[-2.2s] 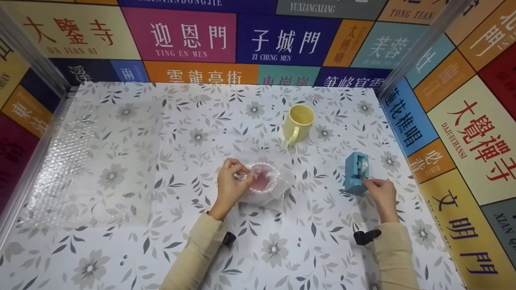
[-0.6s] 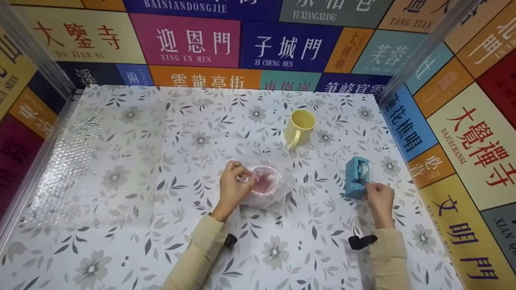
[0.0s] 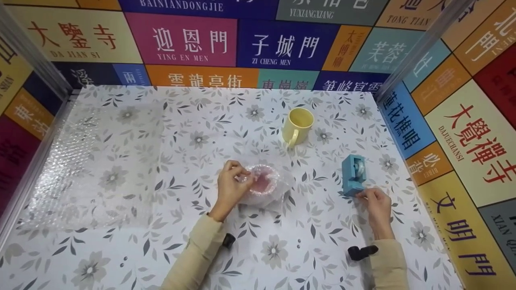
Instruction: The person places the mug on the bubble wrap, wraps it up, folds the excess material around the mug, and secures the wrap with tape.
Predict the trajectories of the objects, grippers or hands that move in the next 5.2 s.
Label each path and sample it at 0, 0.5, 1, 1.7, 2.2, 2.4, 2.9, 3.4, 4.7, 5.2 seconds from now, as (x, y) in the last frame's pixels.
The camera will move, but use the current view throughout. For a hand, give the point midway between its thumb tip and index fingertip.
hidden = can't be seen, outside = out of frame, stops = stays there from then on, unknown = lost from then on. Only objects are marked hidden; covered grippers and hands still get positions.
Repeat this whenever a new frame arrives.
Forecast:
piece of clear tape: (360, 193) (357, 194) (357, 196) (358, 205) (356, 209) (347, 202) (308, 177) (275, 174) (256, 170) (255, 170)
right hand: (368, 188) (365, 190) (367, 199) (364, 204) (364, 207) (355, 200) (317, 177) (285, 173) (266, 173) (266, 173)

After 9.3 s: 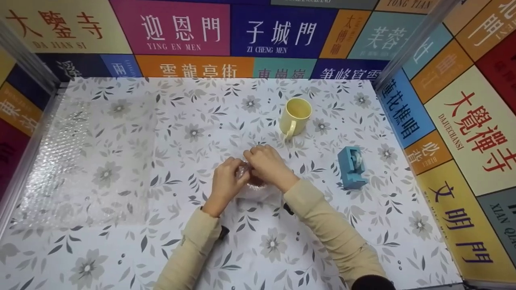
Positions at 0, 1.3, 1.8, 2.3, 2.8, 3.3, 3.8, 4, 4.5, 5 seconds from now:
right hand: (256, 159) (254, 155) (255, 155) (253, 156) (260, 160) (253, 158) (257, 158) (257, 153) (261, 149) (273, 154)

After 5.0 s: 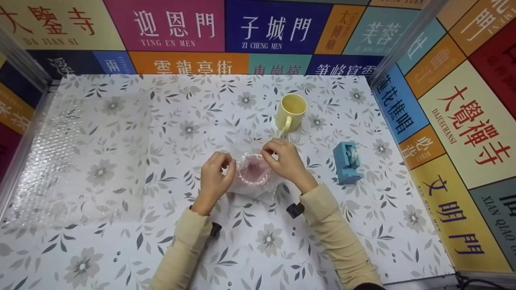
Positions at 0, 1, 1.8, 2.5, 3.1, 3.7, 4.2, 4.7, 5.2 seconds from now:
pink mug wrapped in bubble wrap: (254, 175) (254, 175) (254, 175) (255, 174) (254, 173) (243, 157) (225, 133) (218, 121) (217, 116)
left hand: (237, 158) (230, 170) (238, 163) (244, 158) (245, 162) (233, 146) (216, 123) (208, 110) (207, 107)
right hand: (268, 149) (297, 164) (300, 171) (285, 164) (279, 165) (266, 145) (249, 118) (241, 104) (239, 98)

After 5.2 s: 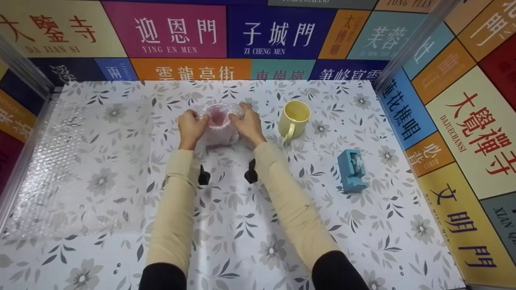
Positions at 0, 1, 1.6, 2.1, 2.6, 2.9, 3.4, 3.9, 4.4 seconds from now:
left hand: (209, 114) (202, 121) (204, 147) (198, 174) (177, 187) (161, 186) (144, 187) (141, 199) (133, 203)
right hand: (242, 105) (248, 118) (252, 138) (264, 159) (271, 172) (273, 174) (278, 175) (282, 176) (284, 177)

